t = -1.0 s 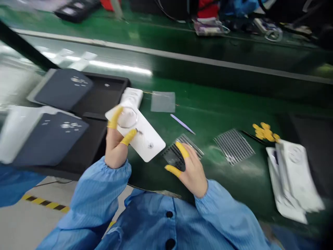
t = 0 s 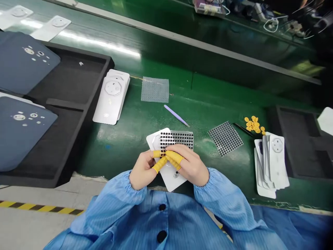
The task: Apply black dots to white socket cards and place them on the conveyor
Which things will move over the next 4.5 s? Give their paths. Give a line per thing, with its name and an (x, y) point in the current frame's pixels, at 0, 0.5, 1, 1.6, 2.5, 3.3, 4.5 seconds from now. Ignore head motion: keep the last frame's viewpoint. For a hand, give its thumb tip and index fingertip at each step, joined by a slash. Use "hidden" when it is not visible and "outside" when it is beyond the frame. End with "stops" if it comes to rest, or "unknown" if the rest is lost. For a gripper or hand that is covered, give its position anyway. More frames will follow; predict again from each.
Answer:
white socket card: (167, 160) (164, 158) (164, 158) (153, 162) (160, 164) (130, 154) (156, 164)
clear sheet of black dots: (176, 144) (173, 143) (171, 143) (172, 134) (172, 134) (168, 144) (170, 140)
left hand: (173, 164)/(171, 159) (164, 160)/(170, 158) (161, 158)/(168, 155) (155, 167)/(132, 125) (163, 168)/(162, 133) (133, 140)/(117, 129) (161, 155)/(165, 151)
right hand: (173, 160)/(164, 155) (171, 157)/(164, 149) (168, 152)/(164, 148) (169, 154)/(155, 145) (169, 168)/(163, 155) (168, 153)/(166, 141) (168, 149)/(165, 145)

